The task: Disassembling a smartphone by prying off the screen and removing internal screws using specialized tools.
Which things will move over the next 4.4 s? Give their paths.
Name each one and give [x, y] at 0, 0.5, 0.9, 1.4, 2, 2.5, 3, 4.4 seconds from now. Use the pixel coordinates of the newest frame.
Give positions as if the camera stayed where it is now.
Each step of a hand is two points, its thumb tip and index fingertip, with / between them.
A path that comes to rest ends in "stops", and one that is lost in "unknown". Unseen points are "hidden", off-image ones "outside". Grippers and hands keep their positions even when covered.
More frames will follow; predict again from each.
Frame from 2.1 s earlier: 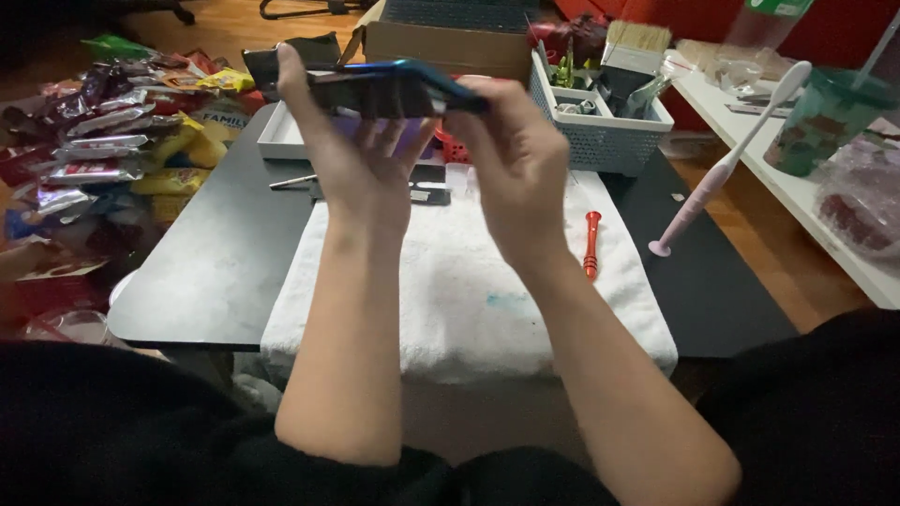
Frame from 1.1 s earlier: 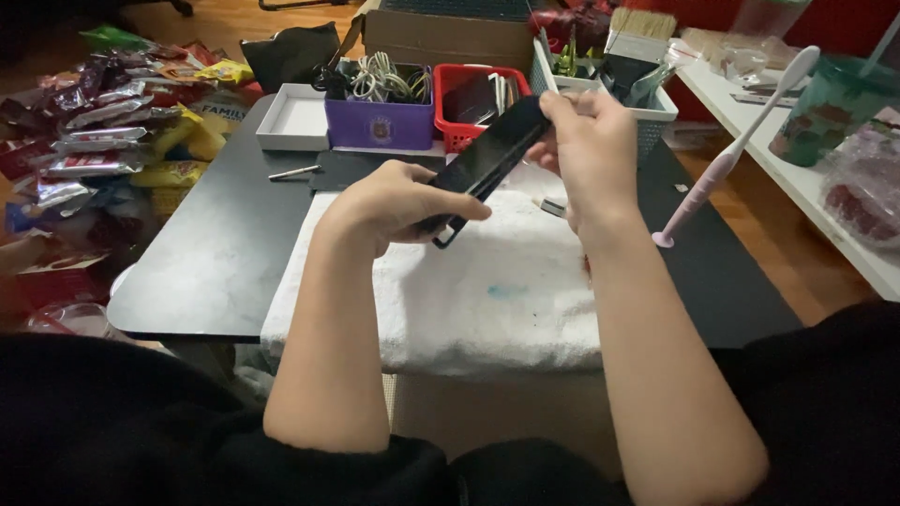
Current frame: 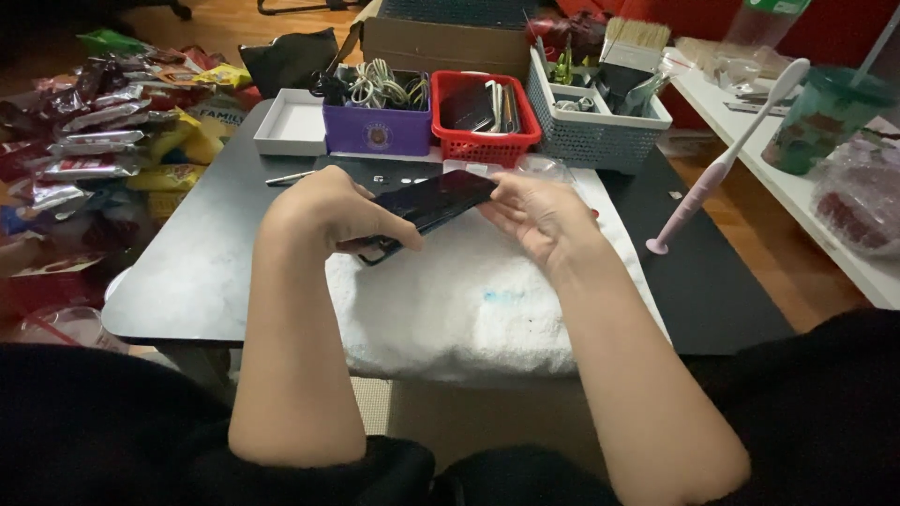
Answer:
black smartphone with blue frame: [419, 211] [417, 219] [415, 220] [417, 220] [431, 193] [439, 163] [449, 153] [402, 240]
left hand: [421, 259]/[370, 206] [417, 274]/[369, 217] [411, 273]/[366, 215] [385, 284]/[373, 251] [450, 238]/[443, 106] [454, 197]/[451, 118] [454, 195]/[449, 119] [452, 234]/[469, 180]
right hand: [489, 191]/[495, 176] [482, 211]/[490, 191] [483, 212]/[491, 193] [482, 198]/[481, 169] [462, 184]/[465, 129] [469, 160]/[462, 122] [471, 158]/[464, 124] [452, 210]/[460, 202]

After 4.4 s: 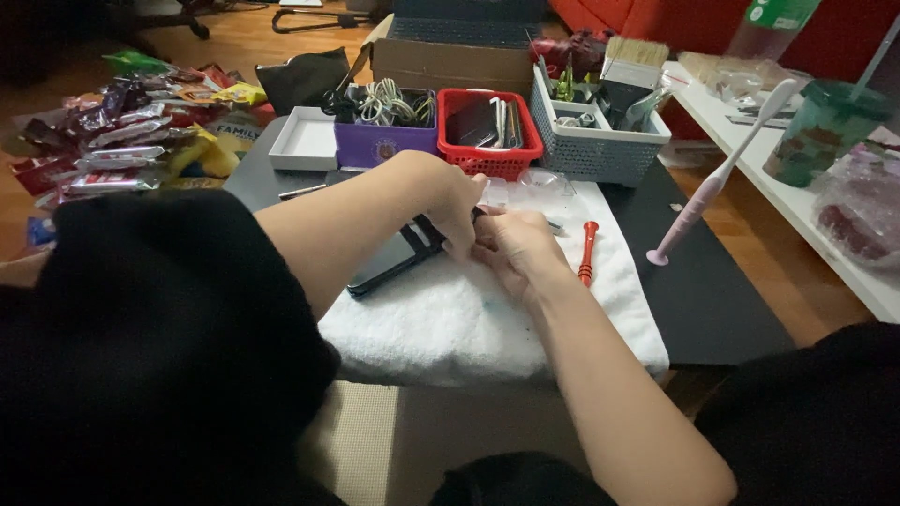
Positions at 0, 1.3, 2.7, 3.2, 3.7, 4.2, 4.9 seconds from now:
black smartphone with blue frame: [408, 250] [398, 246] [396, 245] [469, 217] [458, 219] [444, 224] [433, 221]
left hand: [456, 245]/[473, 194] [460, 258]/[468, 216] [452, 254]/[473, 206] [491, 140]/[477, 128] [459, 194]/[440, 144] [432, 195]/[435, 162] [423, 194]/[439, 206]
right hand: [456, 222]/[464, 214] [471, 226]/[470, 216] [465, 219]/[469, 215] [444, 182]/[482, 127] [442, 208]/[461, 156] [424, 208]/[464, 179] [458, 172]/[456, 198]

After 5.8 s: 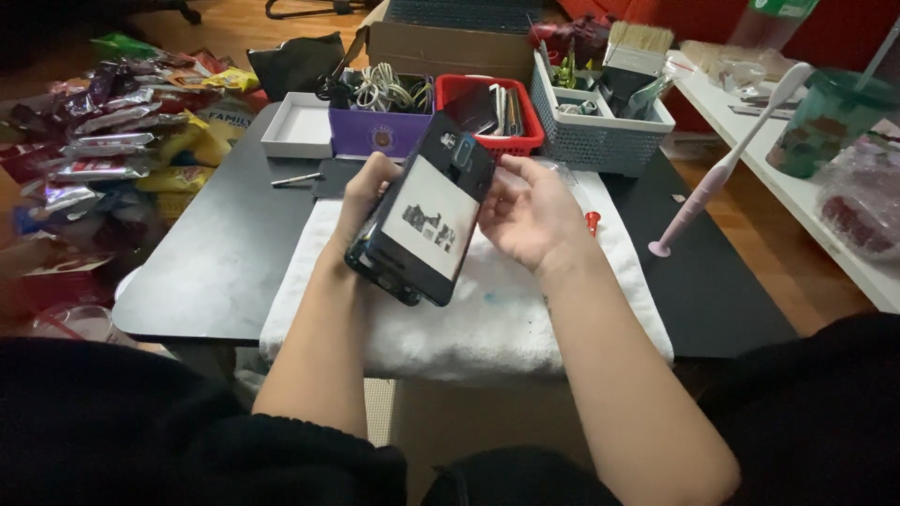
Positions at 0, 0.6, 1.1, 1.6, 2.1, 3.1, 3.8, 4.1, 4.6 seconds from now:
black smartphone with blue frame: [426, 211] [426, 212] [438, 222] [452, 236] [457, 232] [423, 165] [415, 185] [413, 191] [414, 193]
left hand: [420, 197]/[397, 185] [426, 197]/[410, 184] [437, 204]/[428, 191] [457, 199]/[456, 191] [472, 200]/[477, 200] [419, 236]/[448, 114] [420, 240]/[460, 126] [414, 254]/[451, 131] [425, 254]/[456, 138]
right hand: [500, 152]/[489, 174] [482, 146]/[491, 165] [498, 148]/[494, 177] [496, 135]/[491, 185] [509, 160]/[507, 186] [493, 152]/[476, 162] [489, 168]/[477, 188] [477, 185]/[466, 187] [490, 185]/[474, 184]

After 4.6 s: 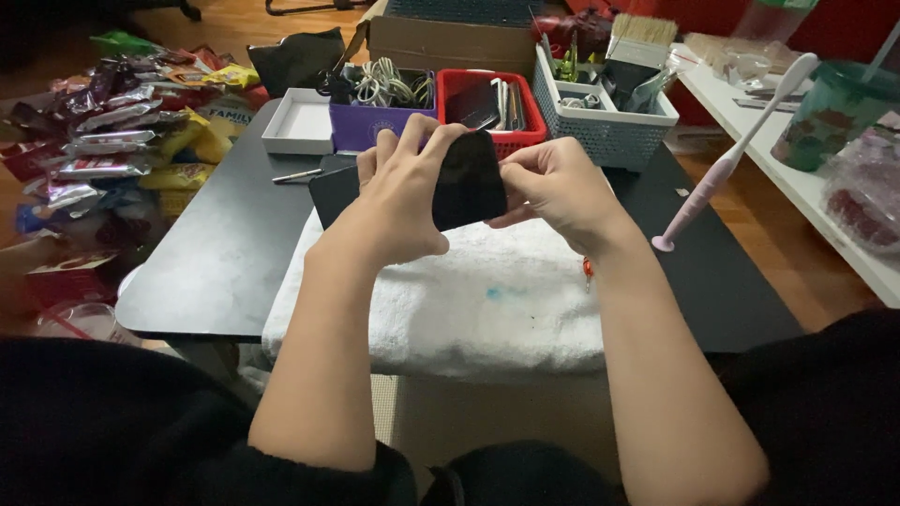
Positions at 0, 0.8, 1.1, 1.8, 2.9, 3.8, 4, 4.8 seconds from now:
black smartphone with blue frame: [419, 188] [414, 190] [410, 193] [415, 147] [434, 142] [455, 150] [440, 161] [413, 143]
left hand: [431, 249]/[461, 133] [423, 246]/[459, 133] [426, 247]/[461, 144] [431, 197]/[429, 95] [460, 133]/[412, 85] [452, 110]/[441, 121] [413, 114]/[423, 144] [361, 98]/[397, 107]
right hand: [496, 180]/[480, 179] [492, 187]/[478, 173] [497, 188]/[485, 176] [485, 144]/[470, 136] [476, 125]/[454, 108] [449, 154]/[440, 117] [448, 149]/[434, 155] [444, 166]/[440, 189]

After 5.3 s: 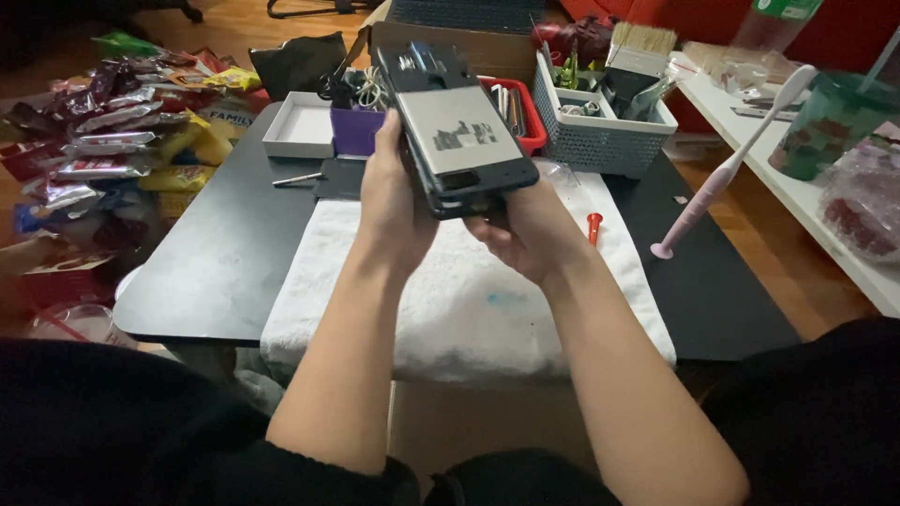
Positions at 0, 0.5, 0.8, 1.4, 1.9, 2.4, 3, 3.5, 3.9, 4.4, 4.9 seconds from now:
black smartphone with blue frame: [450, 134] [473, 193] [470, 192] [474, 191] [474, 189] [474, 188] [471, 185] [473, 185] [461, 191] [470, 183] [468, 187]
left hand: [397, 112]/[434, 95] [420, 182]/[395, 132] [409, 167]/[392, 133] [411, 168]/[394, 135] [412, 168]/[391, 129] [402, 165]/[392, 134] [402, 159]/[390, 134] [391, 155]/[388, 132] [381, 151]/[378, 132] [389, 155]/[385, 136] [382, 159]/[381, 138]
right hand: [473, 128]/[463, 166] [492, 198]/[491, 216] [502, 201]/[502, 218] [504, 201]/[496, 218] [504, 198]/[493, 212] [504, 204]/[479, 213] [503, 208]/[473, 212] [507, 209]/[473, 215] [495, 216]/[460, 217] [500, 210]/[466, 214] [499, 210]/[467, 215]

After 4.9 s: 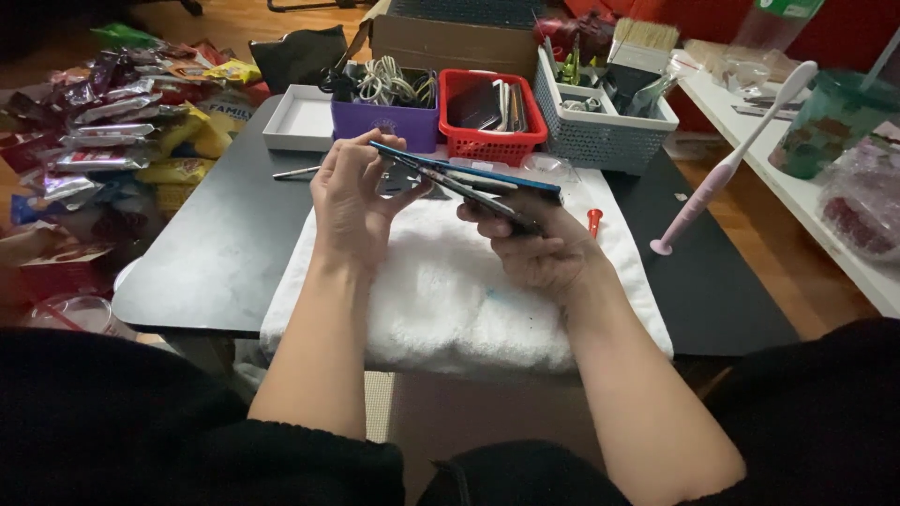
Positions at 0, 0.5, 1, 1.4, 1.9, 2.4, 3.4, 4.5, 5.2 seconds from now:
black smartphone with blue frame: [467, 180] [459, 167] [475, 151] [479, 120] [465, 75] [397, 88] [435, 100] [472, 196] [452, 218]
left hand: [381, 150]/[380, 130] [375, 128]/[377, 103] [374, 101]/[386, 98] [337, 23]/[369, 17] [518, 173]/[401, 32] [438, 98]/[342, 55] [340, 86]/[432, 105] [516, 147]/[473, 124] [514, 206]/[451, 138]
right hand: [498, 203]/[466, 207] [492, 193]/[464, 199] [514, 170]/[506, 192] [500, 138]/[467, 128] [474, 121]/[471, 86] [448, 89]/[449, 86] [482, 123]/[469, 108] [502, 120]/[496, 134] [502, 180]/[495, 165]

